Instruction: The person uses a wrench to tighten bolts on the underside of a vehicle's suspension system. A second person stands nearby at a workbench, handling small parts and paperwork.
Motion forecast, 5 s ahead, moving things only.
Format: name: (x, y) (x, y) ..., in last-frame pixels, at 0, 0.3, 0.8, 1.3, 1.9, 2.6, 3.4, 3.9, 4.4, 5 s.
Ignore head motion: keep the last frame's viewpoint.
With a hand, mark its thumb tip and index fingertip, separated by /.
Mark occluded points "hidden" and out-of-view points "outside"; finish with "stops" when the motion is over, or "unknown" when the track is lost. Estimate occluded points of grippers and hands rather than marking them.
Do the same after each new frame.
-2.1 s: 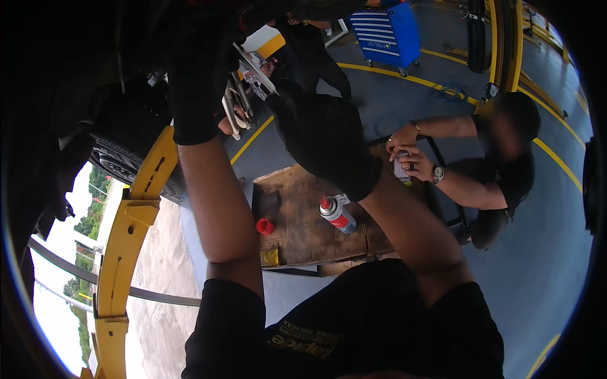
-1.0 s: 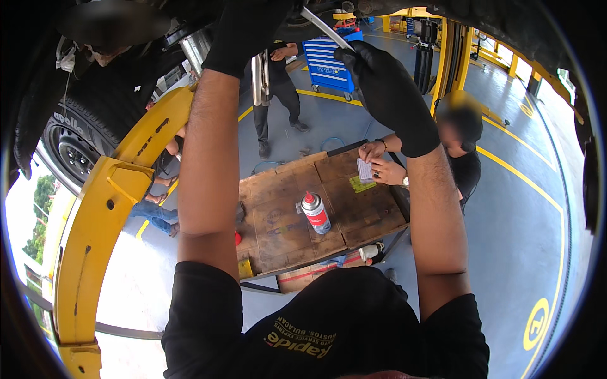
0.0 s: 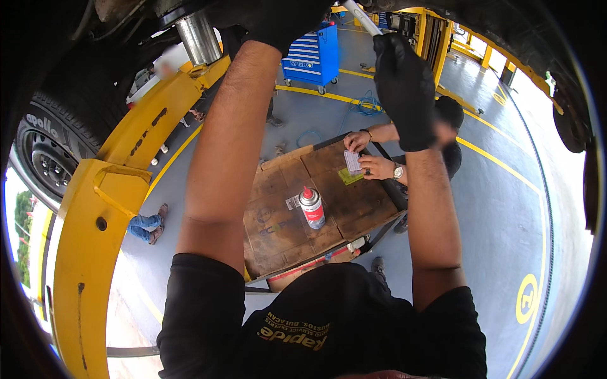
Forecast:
silver combination wrench: (368, 25) (348, 34) outside (339, 29) outside (341, 32) (367, 6) (355, 21) (359, 9) (316, 41)
right hand: (377, 43)/(381, 44) (363, 48)/(369, 60) outside (338, 47)/(334, 58) outside (345, 51)/(349, 61) (391, 17)/(396, 12) (366, 38)/(374, 46) (373, 21)/(380, 25) (310, 55)/(294, 62)

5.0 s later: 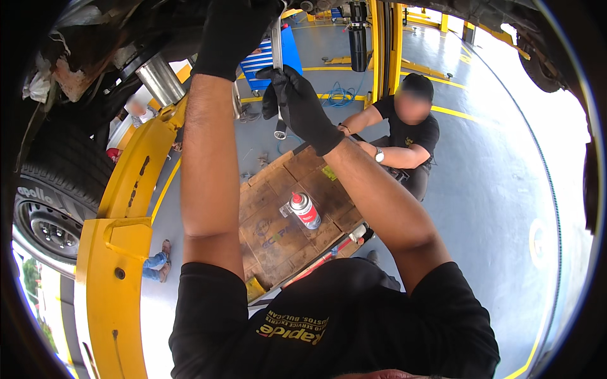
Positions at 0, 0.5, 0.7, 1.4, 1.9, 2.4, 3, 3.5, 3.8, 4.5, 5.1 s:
silver combination wrench: (278, 57) (317, 19) (319, 3) (297, 40) (314, 4) (294, 42) (320, 5) outside (316, 6) (318, 14) (319, 19)
left hand: (267, 1)/outside outside (258, 17)/(268, 1) (260, 2)/outside (265, 8)/outside (275, 23)/(277, 8) (268, 13)/(275, 4) (273, 17)/(275, 5) (278, 19)/(281, 8) (261, 13)/(261, 11) (279, 19)/(279, 7)
right hand: (274, 71)/(262, 80) (337, 31)/(344, 30) outside (305, 57)/(306, 66) (355, 5)/outside (297, 60)/(294, 67) (355, 13)/outside outside outside (336, 19)/(337, 8) (336, 26)/(346, 25)

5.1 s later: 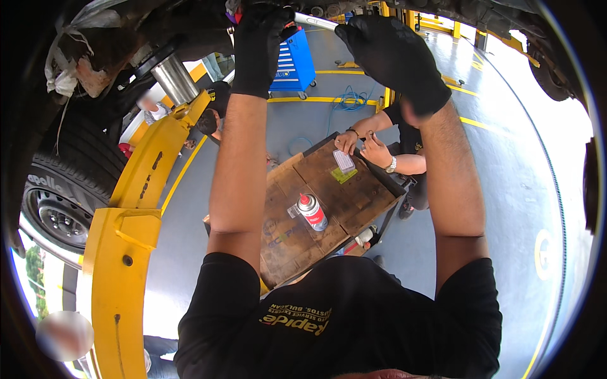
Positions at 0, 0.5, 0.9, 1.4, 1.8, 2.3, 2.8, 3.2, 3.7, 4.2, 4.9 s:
silver combination wrench: (325, 25) (310, 44) (317, 18) (313, 44) (313, 26) (309, 45) (313, 41) (302, 47) (302, 48) (310, 33) (318, 27)
left hand: (287, 23)/(288, 12) (288, 20)/(288, 8) (282, 26)/(283, 15) (282, 30)/(282, 12) (271, 22)/(274, 11) (278, 30)/(284, 13) (281, 20)/(282, 12) (279, 29)/(282, 14) (272, 21)/(279, 12) (280, 28)/(281, 14) (276, 28)/(282, 12)
right hand: (343, 31)/(352, 31) (316, 62)/(320, 68) (343, 13)/(342, 4) (327, 58)/(331, 61) (331, 40)/(336, 36) (321, 62)/(325, 64) (325, 54)/(324, 47) (310, 64)/(310, 58) (310, 65)/(311, 61) (324, 44)/(326, 41) (344, 37)/(342, 34)

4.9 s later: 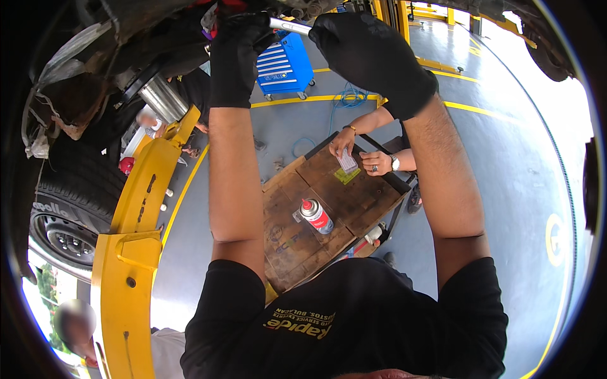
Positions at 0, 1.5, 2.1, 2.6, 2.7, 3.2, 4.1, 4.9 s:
silver combination wrench: (300, 28) (287, 54) (291, 18) (271, 58) (279, 58) (295, 21) (297, 27) (289, 43)
right hand: (328, 36)/(326, 33) (295, 68)/(298, 67) (322, 24)/(330, 21) (278, 75)/(278, 70) (286, 77)/(287, 72) (319, 24)/(332, 24) (320, 27)/(332, 24) (307, 50)/(317, 55)

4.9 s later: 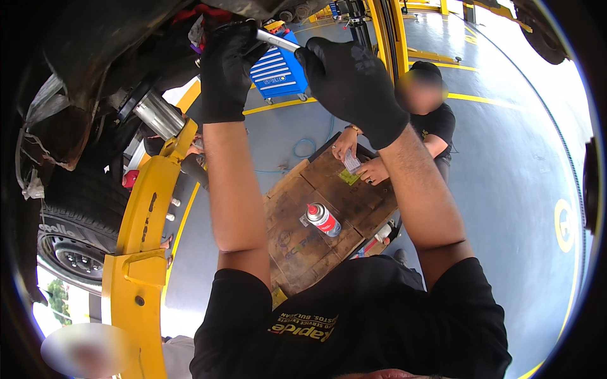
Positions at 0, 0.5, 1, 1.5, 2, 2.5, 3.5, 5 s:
silver combination wrench: (287, 45) (299, 46) (295, 31) (282, 51) (287, 21) (272, 54) (282, 48) (284, 31)
left hand: (254, 35)/(259, 25) (280, 29)/(279, 13) (258, 38)/(262, 26) (245, 36)/(252, 24) (253, 42)/(255, 24) (241, 34)/(244, 19) (247, 41)/(254, 23) (223, 32)/(234, 22)
right hand: (307, 52)/(317, 57) (304, 65)/(303, 69) (325, 43)/(324, 39) (294, 65)/(299, 67) (328, 19)/(336, 15) (284, 70)/(287, 69) (289, 58)/(293, 61) (325, 34)/(324, 31)

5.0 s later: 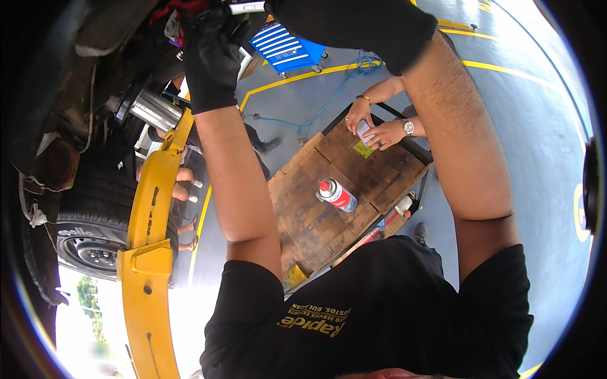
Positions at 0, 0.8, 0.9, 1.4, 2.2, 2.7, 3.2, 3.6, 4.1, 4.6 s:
silver combination wrench: (254, 8) (263, 20) (254, 62) outside hidden (269, 12) (270, 13) (269, 11) (273, 17) outside
left hand: (206, 17)/(216, 6) (232, 14)/outside (234, 16)/outside (217, 13)/outside (228, 5)/outside (242, 9)/outside (231, 17)/outside (248, 15)/outside (240, 25)/(238, 2) (226, 5)/outside
right hand: (301, 2)/outside (269, 35)/(275, 33) (256, 71)/(261, 73) outside outside (280, 27)/(284, 27) (289, 21)/(298, 22) (283, 20)/(293, 19) (290, 30)/(300, 29) outside

